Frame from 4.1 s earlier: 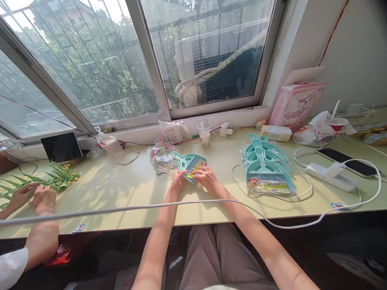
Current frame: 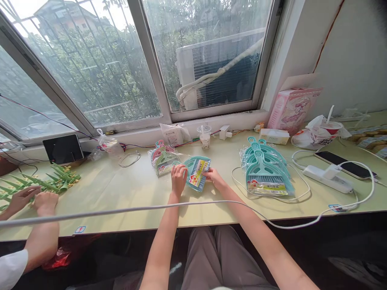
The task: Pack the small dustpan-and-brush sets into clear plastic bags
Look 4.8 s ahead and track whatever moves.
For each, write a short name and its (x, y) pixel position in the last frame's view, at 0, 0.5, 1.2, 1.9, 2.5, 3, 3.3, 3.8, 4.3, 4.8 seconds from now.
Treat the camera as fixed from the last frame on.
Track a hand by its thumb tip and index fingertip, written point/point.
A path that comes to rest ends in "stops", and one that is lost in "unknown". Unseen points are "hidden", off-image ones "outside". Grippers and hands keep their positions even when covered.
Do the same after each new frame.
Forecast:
small teal dustpan: (196, 172) (194, 172) (198, 160) (197, 161) (194, 161) (203, 159) (200, 163) (194, 158) (196, 167) (197, 167)
small teal brush: (195, 172) (194, 172) (197, 162) (197, 163) (194, 163) (203, 160) (200, 164) (194, 159) (196, 167) (197, 168)
teal set's label card: (198, 173) (196, 175) (202, 168) (201, 172) (199, 169) (204, 168) (204, 170) (198, 165) (198, 172) (198, 173)
teal set's clear plastic bag: (180, 164) (186, 165) (198, 163) (198, 164) (196, 164) (203, 163) (201, 167) (195, 162) (196, 169) (197, 169)
left hand: (186, 170)/(189, 172) (184, 170)/(181, 165) (197, 174)/(196, 168) (195, 172)/(191, 165) (199, 176)/(194, 167) (195, 169)/(195, 166) (198, 173)/(196, 169) (193, 173)/(192, 169) (189, 175)/(191, 174) (192, 175)/(190, 168)
right hand: (199, 175)/(202, 171) (196, 176)/(198, 172) (202, 169)/(205, 167) (208, 164)/(207, 166) (200, 167)/(202, 167) (205, 167)/(209, 167) (203, 168)/(207, 169) (199, 166)/(201, 169) (205, 165)/(208, 168) (203, 167)/(207, 170)

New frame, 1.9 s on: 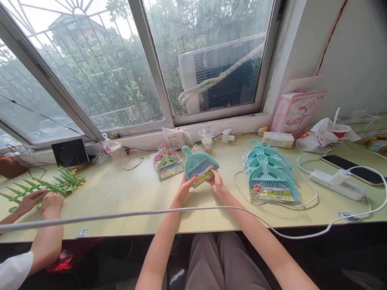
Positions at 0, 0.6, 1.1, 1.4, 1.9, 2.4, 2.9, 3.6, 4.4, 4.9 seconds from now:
teal set's label card: (203, 176) (201, 173) (206, 172) (205, 174) (200, 169) (200, 176) stops
left hand: (196, 176)/(193, 169) (201, 180)/(195, 171) (196, 172)/(197, 170) (199, 177)/(198, 173) (194, 177)/(193, 172) (190, 179)/(193, 178) (194, 179)/(191, 171) (197, 182)/(194, 176) (198, 184)/(194, 175) (198, 183)/(195, 172)
right hand: (209, 167)/(209, 170) (201, 171)/(204, 171) (206, 171)/(211, 171) (204, 172)/(209, 173) (200, 170)/(202, 172) (207, 169)/(210, 171) (204, 171)/(208, 174) (208, 169)/(210, 170) stops

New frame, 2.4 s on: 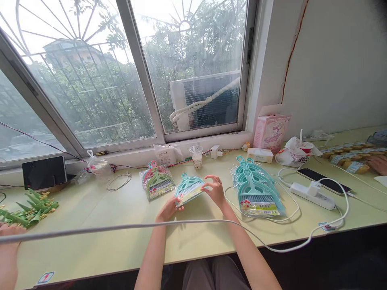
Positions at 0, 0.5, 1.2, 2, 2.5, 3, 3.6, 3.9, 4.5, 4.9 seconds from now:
small teal dustpan: (189, 188) (190, 189) (189, 188) (186, 188) (188, 189) (189, 185) (188, 181) (203, 177) (213, 176) (213, 176)
small teal brush: (189, 188) (190, 190) (189, 189) (185, 190) (188, 190) (189, 186) (188, 182) (202, 178) (212, 177) (212, 177)
teal set's label card: (192, 194) (192, 195) (192, 195) (190, 195) (191, 197) (192, 194) (191, 192) (203, 184) (211, 180) (211, 180)
teal set's clear plastic bag: (189, 190) (190, 192) (190, 191) (186, 192) (188, 192) (189, 187) (188, 184) (203, 179) (211, 177) (211, 177)
small olive-green dustpan: (159, 183) (159, 183) (159, 183) (159, 183) (159, 183) (159, 183) (159, 183) (159, 183) (159, 183) (170, 182)
small olive-green brush: (160, 184) (160, 184) (160, 184) (160, 184) (160, 184) (160, 184) (160, 184) (160, 184) (160, 184) (170, 183)
green set's label card: (161, 190) (161, 190) (161, 190) (161, 190) (161, 190) (161, 190) (161, 190) (161, 190) (161, 190) (172, 188)
green set's clear plastic bag: (160, 185) (160, 185) (160, 185) (160, 185) (160, 185) (160, 185) (160, 185) (160, 185) (160, 185) (170, 184)
left hand: (182, 197)/(185, 196) (185, 197)/(183, 189) (189, 201)/(186, 194) stops
right hand: (198, 186)/(201, 188) (196, 188)/(200, 191) (199, 186)/(201, 187) (200, 185)/(200, 188) (200, 187)/(200, 183) (199, 186)/(201, 186) (190, 192)/(189, 190) (206, 184)/(206, 183) (205, 183)/(207, 185) (195, 196)/(188, 190)

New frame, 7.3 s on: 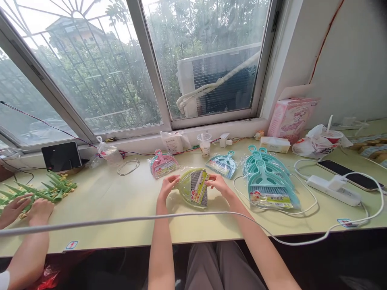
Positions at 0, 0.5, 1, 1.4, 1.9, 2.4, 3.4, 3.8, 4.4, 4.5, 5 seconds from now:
small olive-green dustpan: (193, 186) (205, 170) (201, 173) (185, 171) (201, 179) (205, 181) (175, 174) (194, 180) (189, 182) (186, 182) (185, 186)
small olive-green brush: (195, 187) (206, 171) (203, 175) (187, 174) (203, 179) (208, 180) (205, 181) (223, 205) (220, 205) (219, 206) (189, 185)
green set's label card: (199, 187) (212, 174) (209, 178) (209, 192) (208, 202) stops
green set's clear plastic bag: (189, 185) (149, 182) stops
left hand: (180, 176)/(178, 175) (149, 181)/(144, 181) (194, 174)/(194, 174) (181, 174)/(180, 173) (202, 186)/(197, 176) (203, 188)/(199, 180) (165, 174)/(171, 175) (182, 177)/(185, 180) (178, 178)/(180, 174) (176, 175)/(177, 171) (184, 174)/(186, 173)
right hand: (205, 183)/(203, 180) (216, 172)/(220, 170) (211, 175)/(216, 172) (209, 181)/(207, 171) (200, 177)/(201, 175) (199, 179)/(203, 180) (202, 172)/(207, 172) (213, 180)/(218, 185) (221, 186)/(219, 187) (218, 185)/(217, 185) (196, 170)/(196, 170)

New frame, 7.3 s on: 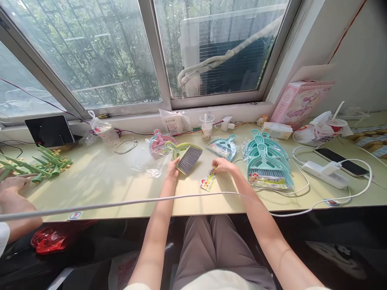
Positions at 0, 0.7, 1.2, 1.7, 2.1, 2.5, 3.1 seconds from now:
small olive-green dustpan: (185, 155) (194, 158) (194, 158) (192, 156) (197, 155) (198, 155) (197, 158)
small olive-green brush: (187, 157) (195, 161) (194, 160) (192, 156) (197, 157) (198, 156) (197, 159)
green set's label card: (209, 180) (201, 163) (200, 163) (198, 159) (203, 157) stops
green set's clear plastic bag: (147, 162) (147, 162) (147, 162) (147, 162) (147, 162) (162, 155) (167, 154)
left hand: (181, 156)/(178, 155) (193, 161)/(189, 152) (194, 164)/(188, 154) (191, 161)/(186, 153) (172, 156)/(167, 150) (173, 161)/(175, 158) (172, 161)/(173, 149)
right hand: (214, 173)/(214, 168) (206, 160)/(203, 157) (203, 160)/(202, 155) (199, 158)/(201, 156) (203, 158)/(206, 155) (205, 157)/(207, 153) (202, 159)/(205, 156)

